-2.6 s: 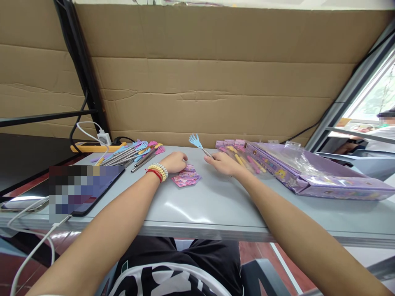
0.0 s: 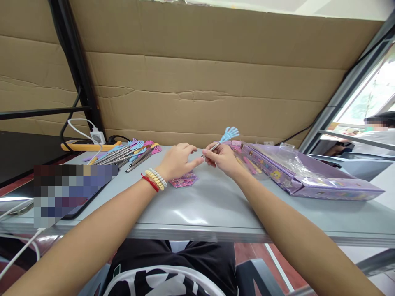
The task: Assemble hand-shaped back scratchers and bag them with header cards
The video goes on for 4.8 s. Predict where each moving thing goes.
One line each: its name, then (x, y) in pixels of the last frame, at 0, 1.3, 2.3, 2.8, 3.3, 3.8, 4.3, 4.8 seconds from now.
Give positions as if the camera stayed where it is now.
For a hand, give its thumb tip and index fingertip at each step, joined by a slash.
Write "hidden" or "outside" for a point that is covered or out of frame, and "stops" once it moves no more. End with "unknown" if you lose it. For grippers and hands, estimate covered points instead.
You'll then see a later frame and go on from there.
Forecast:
light blue handle sleeve: hidden hidden hidden hidden (156, 133) (176, 142) (176, 142) (181, 146)
left hand: (201, 158)/(196, 154) (187, 149)/(189, 153) (131, 144)/(121, 146) (127, 147)/(123, 146) (149, 135)/(150, 133) (171, 142)/(169, 140) (170, 143)/(168, 141) (176, 148)/(176, 151)
right hand: (202, 150)/(206, 155) (231, 129)/(218, 138) (223, 133)/(214, 145) (222, 132)/(213, 146) (228, 130)/(217, 142) (240, 128)/(224, 139) (246, 127)/(227, 138) (245, 127)/(232, 138)

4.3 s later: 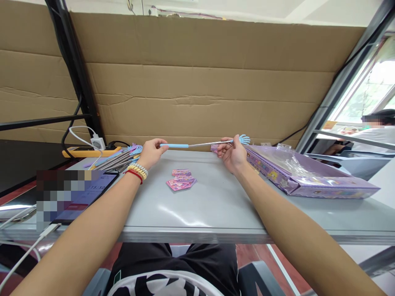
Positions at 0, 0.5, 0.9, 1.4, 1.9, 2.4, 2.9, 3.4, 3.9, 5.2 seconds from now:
blue hand-shaped back scratcher with telescopic metal shaft: (218, 143) (219, 143) (216, 147) (205, 149) (216, 158) (208, 154) (205, 160) (208, 159) (202, 157) (197, 146)
light blue handle sleeve: (175, 146) (179, 149) (182, 155) (180, 157) (197, 163) (188, 156) (186, 161) (191, 161) (184, 158) (184, 155)
left hand: (169, 147)/(166, 145) (174, 152)/(174, 155) (181, 157)/(175, 163) (186, 159)/(177, 165) (199, 167)/(195, 172) (193, 160)/(193, 160) (190, 163)/(179, 171) (193, 164)/(183, 171) (186, 160)/(178, 164) (184, 159)/(184, 160)
right hand: (241, 130)/(223, 140) (240, 129)/(228, 140) (230, 132)/(219, 144) (224, 135)/(216, 144) (222, 149)/(228, 151) (216, 145)/(224, 151) (213, 146)/(222, 158) (215, 152)/(222, 158) (209, 148)/(216, 157) (199, 161)/(202, 166)

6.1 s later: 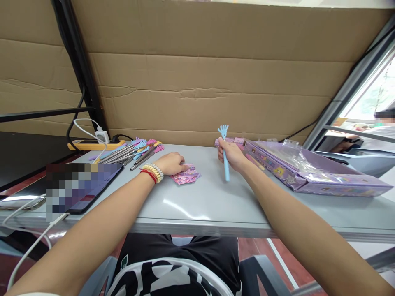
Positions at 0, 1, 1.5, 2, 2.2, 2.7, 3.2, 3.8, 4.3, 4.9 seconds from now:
blue hand-shaped back scratcher with telescopic metal shaft: hidden (209, 146) (202, 150) (218, 134) (220, 137) (216, 138) (198, 138) (194, 145) (195, 138) (210, 136)
light blue handle sleeve: hidden (196, 152) (191, 153) (131, 137) (133, 137) (130, 139) (149, 141) (161, 150) (152, 142) hidden
left hand: (189, 166)/(183, 167) (201, 153)/(205, 148) (199, 152)/(198, 156) (155, 137)/(158, 138) (155, 138)/(157, 138) (155, 140)/(157, 140) (177, 141)/(178, 143) (193, 147)/(190, 149) (179, 141)/(178, 143) (147, 137)/(150, 137)

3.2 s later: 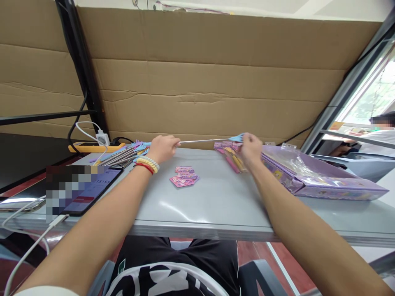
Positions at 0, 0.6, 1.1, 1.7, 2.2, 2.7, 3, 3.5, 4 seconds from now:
blue hand-shaped back scratcher with telescopic metal shaft: (197, 141) (193, 148) (194, 141) (209, 139) (208, 141) (198, 143) (193, 150) (193, 154) (210, 139)
light blue handle sleeve: (149, 144) (160, 153) (151, 145) hidden hidden hidden (155, 154) (161, 157) hidden
left hand: (177, 144)/(177, 146) (192, 150)/(189, 152) (178, 144)/(178, 146) (147, 140)/(150, 139) (148, 142)/(149, 141) (169, 149)/(170, 152) (185, 152)/(184, 157) (193, 154)/(191, 158) (151, 140)/(152, 141)
right hand: (233, 135)/(231, 139) (204, 144)/(206, 146) (229, 135)/(227, 140) (295, 137)/(290, 138) (305, 135)/(287, 136) (262, 130)/(247, 136) (210, 143)/(213, 146) (207, 142)/(208, 152) (294, 136)/(284, 137)

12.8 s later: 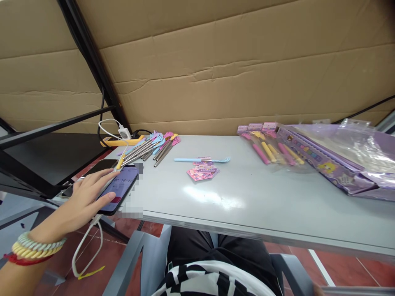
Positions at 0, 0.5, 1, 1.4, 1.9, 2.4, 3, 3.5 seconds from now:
blue hand-shaped back scratcher with telescopic metal shaft: (206, 160) (206, 160) (206, 160) (205, 160) (207, 154) (217, 146) (202, 129) (193, 119)
light blue handle sleeve: (187, 160) (187, 160) (187, 160) (193, 160) (194, 153) (204, 147) (191, 136) (189, 130)
clear plastic bag: hidden hidden hidden hidden hidden hidden (289, 133) (256, 124)

